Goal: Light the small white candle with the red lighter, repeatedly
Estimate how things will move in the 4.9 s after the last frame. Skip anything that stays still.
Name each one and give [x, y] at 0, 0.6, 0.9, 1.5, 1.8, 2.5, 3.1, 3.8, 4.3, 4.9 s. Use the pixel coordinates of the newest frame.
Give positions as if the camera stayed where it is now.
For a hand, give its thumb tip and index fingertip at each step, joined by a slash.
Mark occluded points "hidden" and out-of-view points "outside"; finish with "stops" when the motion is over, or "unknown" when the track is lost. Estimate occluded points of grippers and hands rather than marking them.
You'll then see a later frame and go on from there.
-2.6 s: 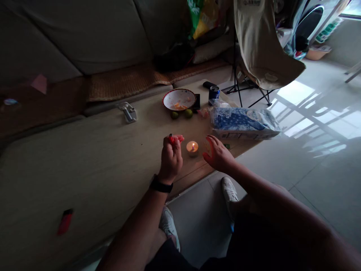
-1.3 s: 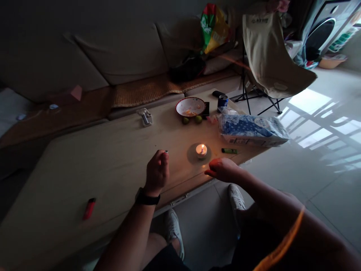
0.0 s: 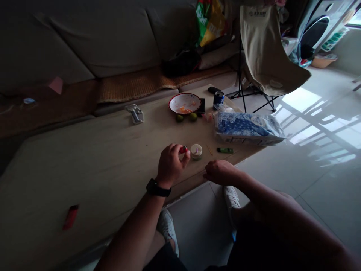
red lighter: [182, 151] [190, 151] [190, 150] [192, 150] [184, 146] [155, 154] [156, 155] [160, 154] [173, 152] [189, 150]
left hand: [189, 152]/[185, 152] [194, 153]/[189, 155] [194, 152]/[190, 154] [195, 152]/[191, 152] [189, 148]/[185, 149] [159, 156]/[158, 157] [163, 158]/[159, 156] [166, 157]/[163, 156] [180, 154]/[175, 155] [193, 151]/[188, 153]

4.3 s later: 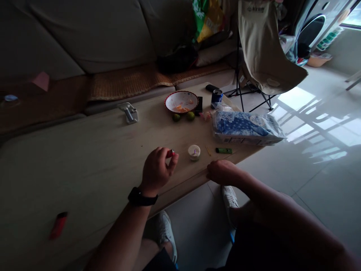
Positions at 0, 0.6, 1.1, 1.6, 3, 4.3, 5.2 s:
red lighter: [170, 154] [187, 151] [188, 151] [189, 151] [164, 147] [163, 152] [166, 153]
left hand: [177, 155]/[172, 157] [191, 152]/[186, 154] [192, 151]/[187, 154] [192, 151]/[187, 154] [167, 148]/[166, 149] [169, 155]/[165, 154] [173, 157]/[168, 155]

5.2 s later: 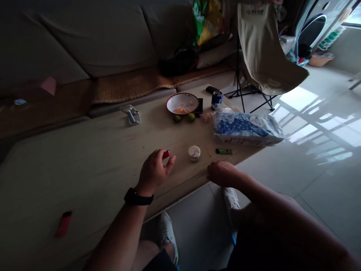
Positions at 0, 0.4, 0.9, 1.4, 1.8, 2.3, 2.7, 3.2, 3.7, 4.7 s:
red lighter: [167, 154] [181, 153] [188, 151] [189, 151] [190, 151] [190, 151] [190, 151] [176, 150] [163, 153] [164, 156]
left hand: [174, 157]/[169, 156] [186, 154]/[181, 156] [191, 152]/[187, 155] [192, 153]/[188, 155] [192, 153]/[188, 155] [193, 153]/[188, 155] [193, 153]/[188, 155] [179, 153]/[177, 152] [169, 157]/[165, 156] [167, 157]/[165, 159]

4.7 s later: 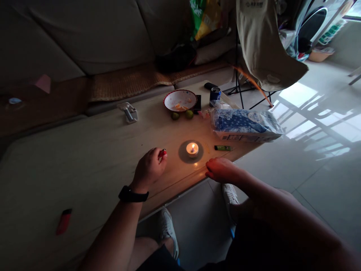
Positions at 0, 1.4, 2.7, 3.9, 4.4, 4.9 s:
red lighter: [162, 154] [167, 153] [187, 147] [172, 145] [168, 149] [169, 149]
left hand: [165, 154]/[163, 157] [173, 156]/[168, 156] [190, 149]/[186, 152] [175, 147]/[175, 145] [172, 150]/[171, 150] [171, 150]/[170, 151]

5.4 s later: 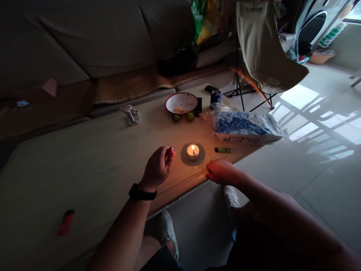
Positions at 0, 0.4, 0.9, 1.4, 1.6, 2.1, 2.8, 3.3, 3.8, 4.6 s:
red lighter: [170, 152] [170, 152] [178, 153] [186, 150] [187, 151] [188, 151] [188, 151] [181, 149] [170, 151] [167, 154]
left hand: [174, 153]/[172, 153] [174, 154]/[173, 153] [183, 154]/[178, 156] [189, 153]/[186, 154] [189, 152]/[186, 154] [191, 152]/[187, 154] [191, 152]/[187, 155] [184, 152]/[182, 150] [173, 152]/[171, 151] [173, 156]/[169, 157]

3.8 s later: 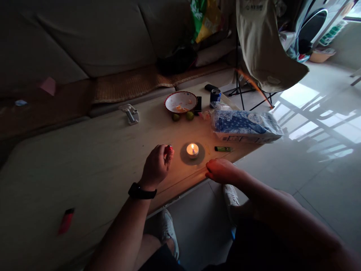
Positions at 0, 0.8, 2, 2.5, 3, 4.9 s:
red lighter: [170, 150] [167, 153] [173, 151] [179, 151] [185, 151] [185, 150]
left hand: [172, 151]/[170, 150] [173, 155]/[168, 156] [178, 153]/[175, 154] [185, 152]/[181, 154] [189, 152]/[185, 155] [188, 152]/[185, 154]

